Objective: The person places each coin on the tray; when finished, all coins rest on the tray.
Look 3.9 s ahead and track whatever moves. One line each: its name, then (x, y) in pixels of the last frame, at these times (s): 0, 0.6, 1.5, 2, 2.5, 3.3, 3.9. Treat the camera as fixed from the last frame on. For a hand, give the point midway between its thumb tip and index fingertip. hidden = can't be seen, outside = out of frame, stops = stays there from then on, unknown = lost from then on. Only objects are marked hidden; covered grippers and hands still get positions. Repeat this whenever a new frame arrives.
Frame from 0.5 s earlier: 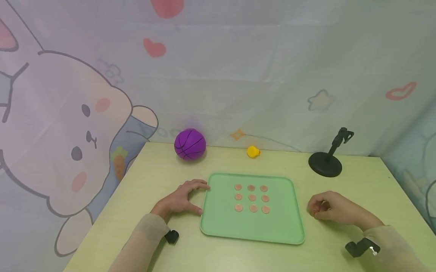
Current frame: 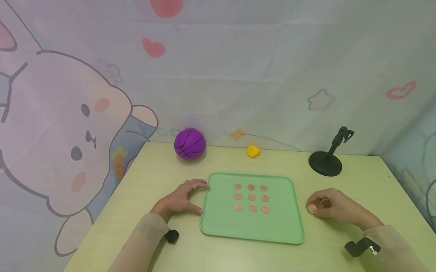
copper coin: (312, 209) (291, 202) (251, 210) (242, 216) (241, 218) stops
right hand: (301, 204) (284, 199) (247, 206) (238, 211) (238, 214) (239, 216) (243, 211)

